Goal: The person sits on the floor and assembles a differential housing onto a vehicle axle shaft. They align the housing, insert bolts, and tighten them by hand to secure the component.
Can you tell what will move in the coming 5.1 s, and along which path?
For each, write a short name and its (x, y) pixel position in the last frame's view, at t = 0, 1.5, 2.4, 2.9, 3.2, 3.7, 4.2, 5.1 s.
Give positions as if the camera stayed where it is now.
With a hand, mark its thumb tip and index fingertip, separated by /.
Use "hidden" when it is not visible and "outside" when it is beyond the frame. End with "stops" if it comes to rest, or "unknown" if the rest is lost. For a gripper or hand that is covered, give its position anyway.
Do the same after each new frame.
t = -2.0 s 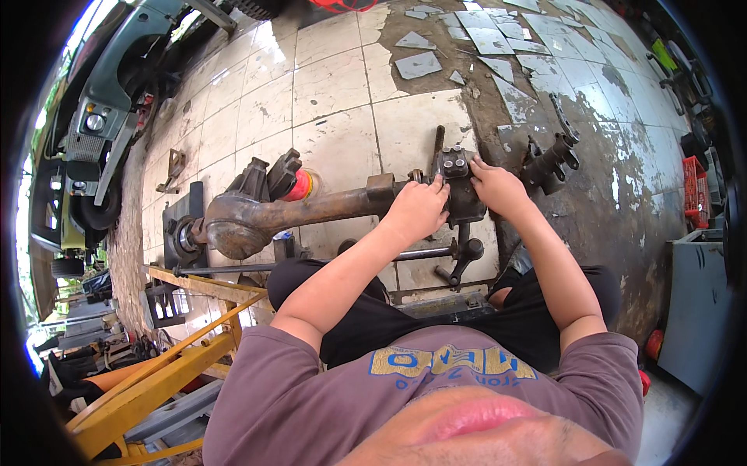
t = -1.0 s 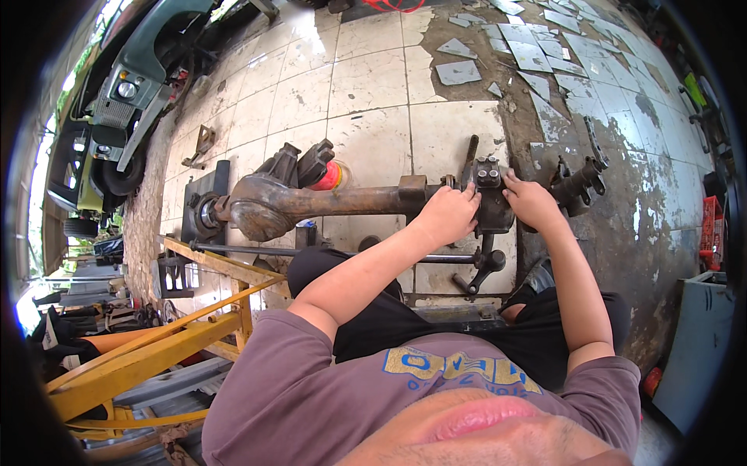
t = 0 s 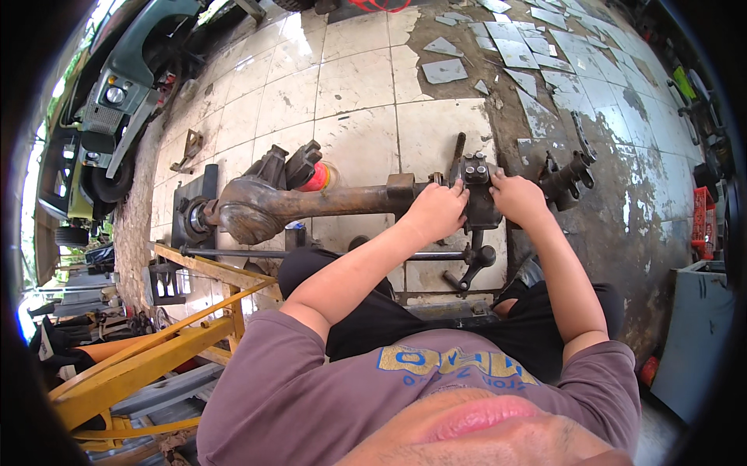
small grey sandpaper piece: (495, 171) (502, 174) (500, 173) (518, 152) (517, 153) (517, 151) (515, 152) (508, 169)
right hand: (493, 189)/(494, 179) (502, 186)/(500, 173) (500, 186)/(498, 174) (518, 167)/(520, 155) (512, 178)/(513, 171) (512, 177)/(512, 167) (510, 175)/(508, 161) (514, 187)/(507, 172)

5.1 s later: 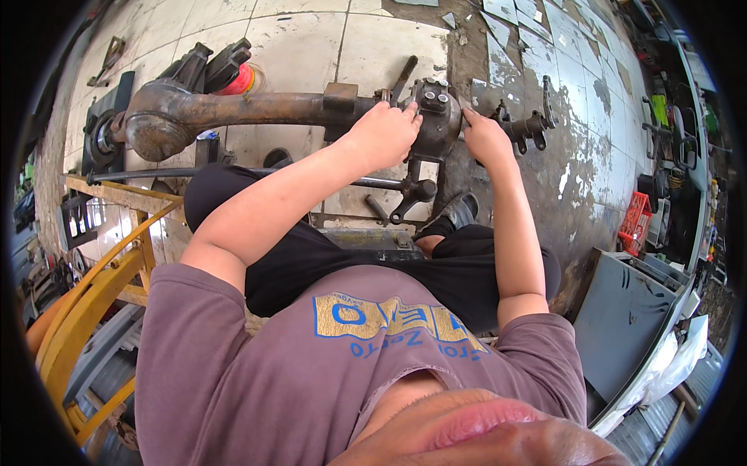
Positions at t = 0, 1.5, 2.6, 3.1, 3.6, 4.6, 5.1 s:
small grey sandpaper piece: (466, 107) (453, 104) (454, 106) (456, 99) (455, 101) (457, 103) (454, 98)
right hand: (469, 127)/(463, 109) (449, 127)/(448, 108) stops

